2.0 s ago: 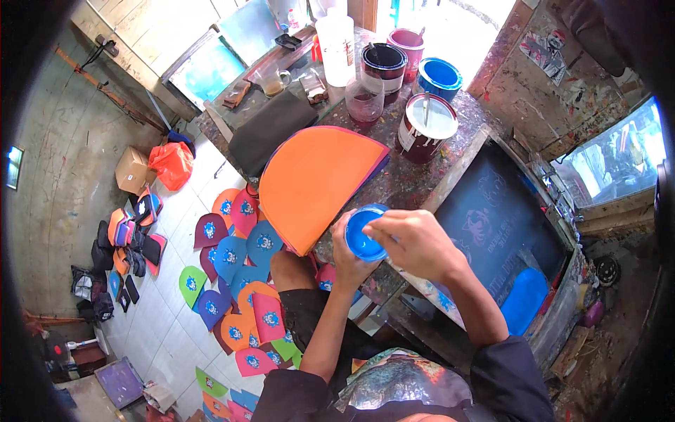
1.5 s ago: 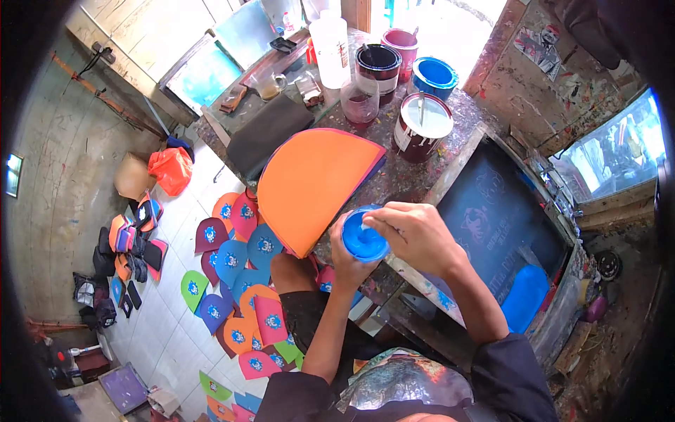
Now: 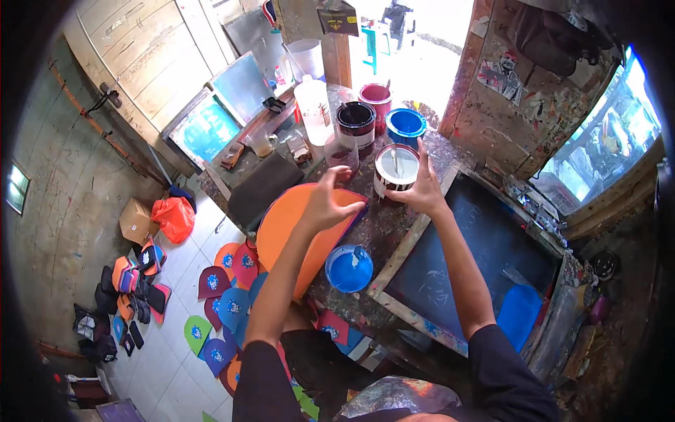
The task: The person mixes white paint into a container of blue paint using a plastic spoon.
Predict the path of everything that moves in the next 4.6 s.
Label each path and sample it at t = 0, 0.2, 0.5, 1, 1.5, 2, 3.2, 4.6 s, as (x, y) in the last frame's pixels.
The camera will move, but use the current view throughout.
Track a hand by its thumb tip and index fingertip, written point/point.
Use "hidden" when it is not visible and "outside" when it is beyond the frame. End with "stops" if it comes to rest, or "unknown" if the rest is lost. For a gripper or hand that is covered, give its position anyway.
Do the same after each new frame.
red can of white paint: (395, 173) (393, 174) (398, 169) (342, 206) (331, 238) (326, 237) (304, 245) (305, 246)
spoon coated in white paint: (395, 160) (395, 160) (395, 160) (351, 190) (366, 229) (364, 238) (374, 255) (368, 235)
left hand: (363, 209)/(346, 167) (388, 210)/(380, 154) (401, 203)/(386, 145) (346, 241)/(317, 173) (328, 253)/(304, 209) (321, 250)/(302, 210) (300, 257)/(282, 222) (300, 256)/(284, 220)
right hand: (387, 187)/(422, 139) (404, 164)/(423, 144) (412, 153)/(422, 139) (354, 196)/(346, 179) (382, 230)/(387, 223) (384, 230)/(382, 233) (424, 245)/(419, 243) (410, 232)/(407, 228)

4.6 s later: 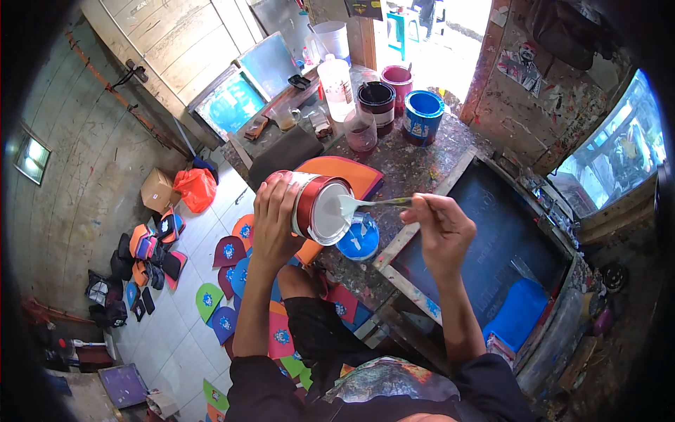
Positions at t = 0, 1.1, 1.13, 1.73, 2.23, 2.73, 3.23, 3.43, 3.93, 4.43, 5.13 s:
spoon coated in white paint: (376, 203) (376, 215) (376, 216) (380, 215) (380, 213) (362, 198) (364, 209) (363, 210) (379, 209) stops
right hand: (416, 202)/(414, 198) (419, 203)/(416, 205) (421, 204)/(417, 205) (430, 204)/(427, 203) (430, 202)/(428, 201) (382, 192)/(381, 190) (386, 193)/(382, 198) (392, 192)/(388, 198) (424, 192)/(419, 194) (425, 195)/(422, 194) (427, 208)/(424, 205)

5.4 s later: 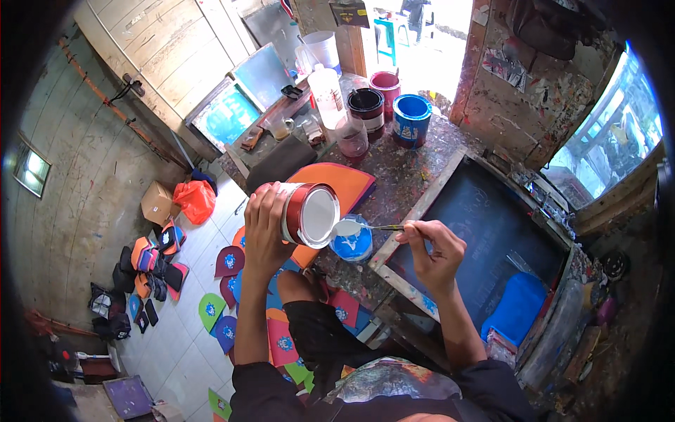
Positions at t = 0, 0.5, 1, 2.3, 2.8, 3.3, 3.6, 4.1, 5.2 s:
plastic cup of blue paint: (351, 239) (351, 239) (351, 239) (351, 239) (351, 239) (351, 239) (351, 239) (369, 232) (363, 242)
red can of white paint: (304, 214) (304, 216) (305, 214) (306, 203) (390, 150) (403, 156) (400, 162) stops
spoon coated in white paint: (372, 227) (373, 227) (373, 238) (305, 195) (392, 146) stops
left hand: (302, 231)/(286, 190) (300, 234)/(285, 193) (299, 234)/(282, 191) (305, 234)/(282, 181) (395, 181)/(375, 129) (399, 189)/(390, 144) (346, 220)/(323, 192) (390, 253)/(354, 221) (381, 262)/(347, 231)
right hand: (407, 228)/(408, 223) (402, 237)/(405, 233) (405, 248)/(409, 245) (312, 178)/(311, 165) (413, 191)/(413, 188) (366, 217)/(361, 209) (380, 212)/(379, 207) (366, 216)/(364, 212) (360, 234)/(356, 228)

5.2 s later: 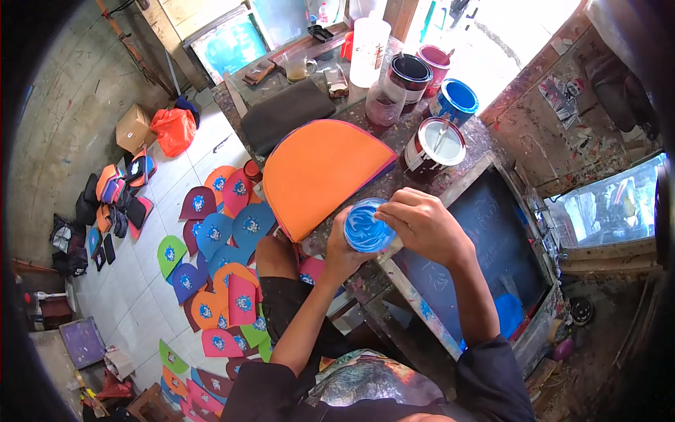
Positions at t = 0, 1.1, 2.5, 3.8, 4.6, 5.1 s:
plastic cup of blue paint: (369, 226) (367, 226) (367, 227) (365, 232) (368, 236) (350, 273)
blue-stained plastic stirring spoon: (377, 217) (366, 220) (372, 216) (378, 214) (395, 212) (377, 253)
left hand: (381, 251)/(351, 208) (381, 251)/(350, 209) (381, 251)/(351, 208) (381, 250)/(351, 211) (377, 251)/(353, 216) (363, 282)/(331, 243)
right hand: (382, 225)/(377, 215) (380, 225)/(372, 216) (380, 222)/(377, 216) (384, 223)/(385, 219) (402, 227)/(404, 215) (384, 270)/(388, 254)

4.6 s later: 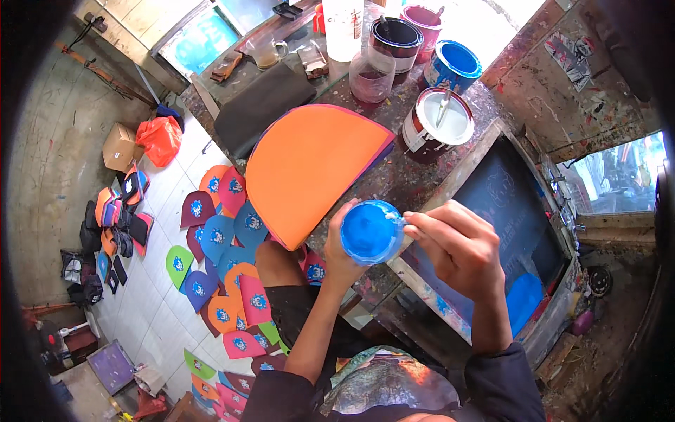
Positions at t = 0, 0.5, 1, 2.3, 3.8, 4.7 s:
plastic cup of blue paint: (371, 232) (356, 277) (359, 302) (369, 285) (366, 282) (367, 278)
blue-stained plastic stirring spoon: (397, 218) (381, 269) (367, 310) (375, 286) (375, 290) (369, 281)
left hand: (384, 245)/(353, 210) (371, 281)/(331, 246) (368, 297)/(329, 276) (383, 288)/(342, 261) (383, 284)/(341, 259) (379, 277)/(341, 253)
right hand: (407, 233)/(408, 221) (390, 284)/(394, 269) (377, 327)/(378, 313) (384, 304)/(386, 294) (394, 314)/(378, 303) (393, 302)/(379, 290)

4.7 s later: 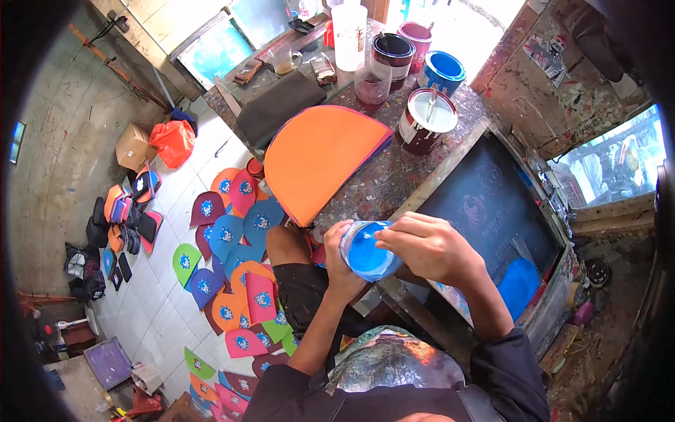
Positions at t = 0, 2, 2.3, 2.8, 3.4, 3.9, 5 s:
blue-stained plastic stirring spoon: (371, 235) (372, 249) (379, 232) (381, 232) (379, 247) (382, 242) (385, 247)
right hand: (392, 257)/(380, 241) (389, 246)/(388, 237) (389, 242)/(388, 236) (390, 246)/(392, 238) (395, 242)/(397, 236) (394, 247)/(392, 241) (399, 251)/(400, 245)

